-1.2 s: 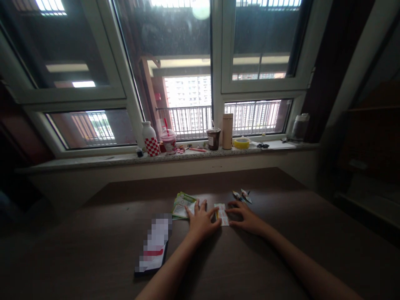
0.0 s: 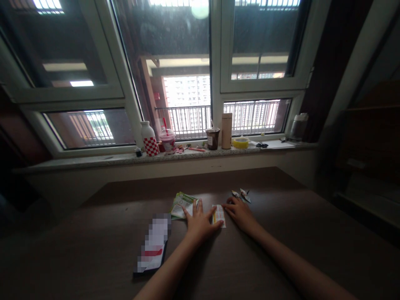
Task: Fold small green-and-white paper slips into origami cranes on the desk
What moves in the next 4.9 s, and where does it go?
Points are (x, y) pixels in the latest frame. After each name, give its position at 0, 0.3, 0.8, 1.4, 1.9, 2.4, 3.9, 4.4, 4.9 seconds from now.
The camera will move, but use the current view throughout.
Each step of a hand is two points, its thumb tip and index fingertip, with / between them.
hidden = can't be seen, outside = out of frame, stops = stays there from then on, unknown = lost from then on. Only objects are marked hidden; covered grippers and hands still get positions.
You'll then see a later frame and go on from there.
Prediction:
right hand: (226, 208)/(221, 206) (226, 209)/(221, 205) (224, 212)/(222, 211) (223, 220)/(222, 212) (225, 228)/(223, 211) (226, 215)/(225, 216) (226, 207)/(221, 204) (224, 210)/(222, 203) (224, 212)/(222, 209)

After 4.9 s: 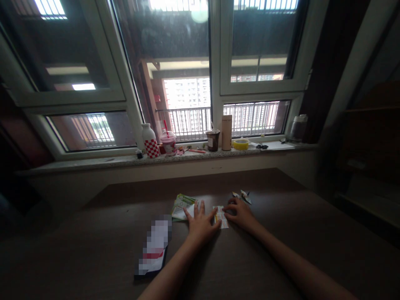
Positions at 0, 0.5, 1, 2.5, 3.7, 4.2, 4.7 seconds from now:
right hand: (225, 214)/(223, 210) (227, 223)/(223, 211) (228, 229)/(223, 210) (226, 210)/(222, 207) (227, 214)/(221, 211) (227, 216)/(223, 216) (224, 218)/(222, 218)

